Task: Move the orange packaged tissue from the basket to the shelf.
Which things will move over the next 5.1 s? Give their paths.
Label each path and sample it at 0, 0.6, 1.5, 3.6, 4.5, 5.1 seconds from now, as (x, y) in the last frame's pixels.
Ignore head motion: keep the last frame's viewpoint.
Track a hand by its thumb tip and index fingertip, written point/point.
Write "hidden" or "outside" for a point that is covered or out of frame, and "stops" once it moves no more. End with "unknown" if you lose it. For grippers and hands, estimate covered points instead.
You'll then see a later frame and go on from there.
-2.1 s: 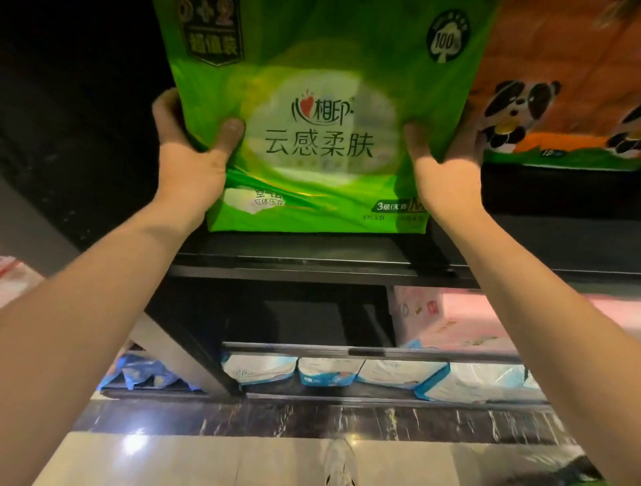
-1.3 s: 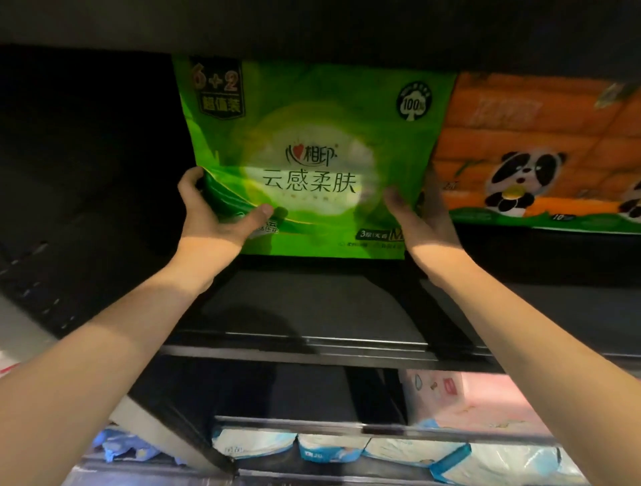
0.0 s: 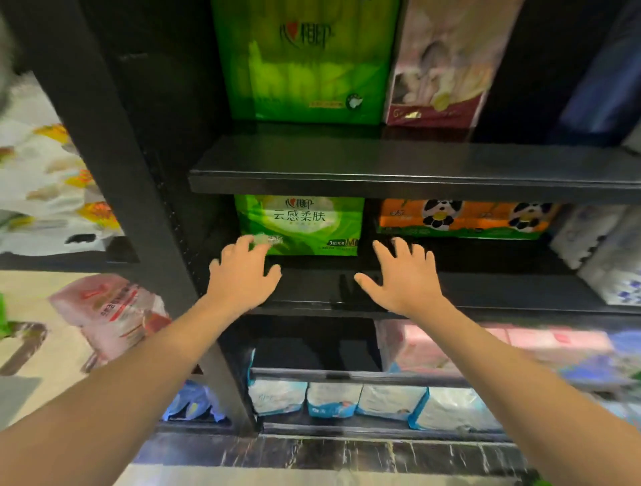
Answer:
green 12-count tissue pack: hidden outside outside (612, 450) outside outside
left hand: (279, 264)/(268, 243) (449, 423)/(422, 349) outside (597, 389)/(605, 370) outside outside
right hand: (358, 273)/(377, 242) outside/(514, 414) outside outside outside outside

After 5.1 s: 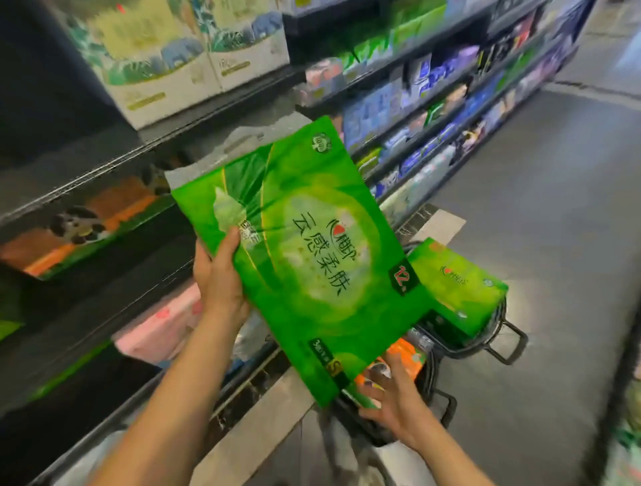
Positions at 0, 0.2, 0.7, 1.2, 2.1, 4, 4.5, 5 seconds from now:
green 12-count tissue pack: (306, 259) (276, 281) (73, 389) outside (91, 469) hidden (89, 353) (83, 379)
left hand: (239, 233)/(228, 224) (202, 296)/(195, 287) outside outside outside unknown
right hand: (386, 351)/(371, 351) (351, 327)/(360, 319) (155, 413)/(203, 349) outside/(56, 433) (98, 423)/(118, 395) unknown

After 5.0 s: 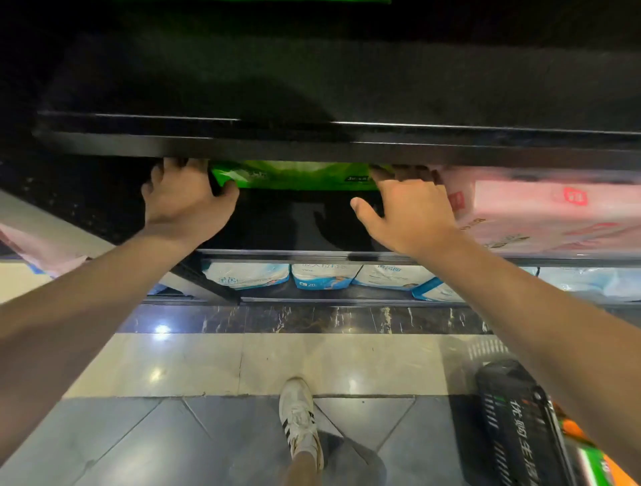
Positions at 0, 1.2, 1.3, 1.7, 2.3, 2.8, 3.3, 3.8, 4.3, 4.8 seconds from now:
orange panda tissue pack: (601, 463) (601, 463) (601, 463) (601, 463) (601, 463) outside outside outside hidden hidden

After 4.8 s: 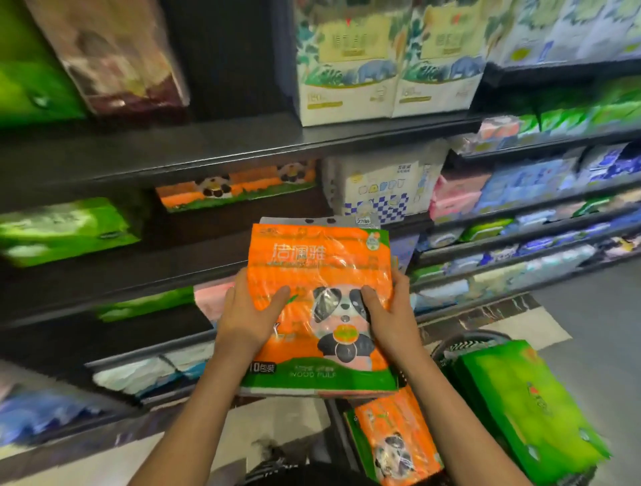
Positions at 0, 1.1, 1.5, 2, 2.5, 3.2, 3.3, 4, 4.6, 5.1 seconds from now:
orange panda tissue pack: (319, 308) (265, 203) (276, 194) (279, 184) stops
orange panda tissue pack: (395, 441) (395, 441) (395, 441) (395, 441) (395, 441) (395, 441) (395, 441) (395, 441) (398, 437) (414, 434)
left hand: (287, 283)/(262, 268) (247, 206)/(236, 206) (264, 206)/(247, 201) (273, 205)/(248, 176) (272, 199)/(258, 177) (265, 211)/(251, 201) (279, 227)/(269, 211) (398, 397)/(397, 374) (394, 410)/(390, 383) (409, 408)/(406, 392)
right hand: (368, 286)/(385, 267) (297, 191)/(311, 182) (318, 199)/(314, 201) (305, 194)/(314, 195) (304, 205)/(316, 200) (310, 236)/(334, 234) (319, 258)/(343, 254) (438, 448)/(464, 451) (421, 452)/(427, 477) (433, 445)/(443, 456)

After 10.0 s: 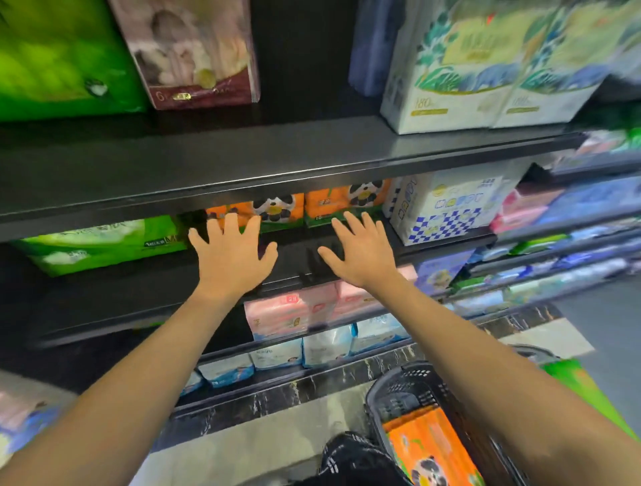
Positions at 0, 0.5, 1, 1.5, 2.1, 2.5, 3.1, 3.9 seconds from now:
orange panda tissue pack: (433, 451) (433, 451) (433, 451) (433, 451) (445, 457) (488, 432) (522, 360) (382, 246)
left hand: (272, 246)/(252, 228) (431, 344)/(409, 312) (484, 407)/(470, 383) (425, 434)/(409, 409) (437, 435)/(434, 431) (480, 408)/(457, 386) (489, 330)/(471, 304) (369, 243)/(333, 227)
right hand: (323, 247)/(336, 221) (450, 356)/(464, 330) (521, 435)/(536, 447) (459, 475)/outside (467, 476)/outside (511, 454)/(522, 472) (563, 381)/(596, 383) (412, 234)/(422, 223)

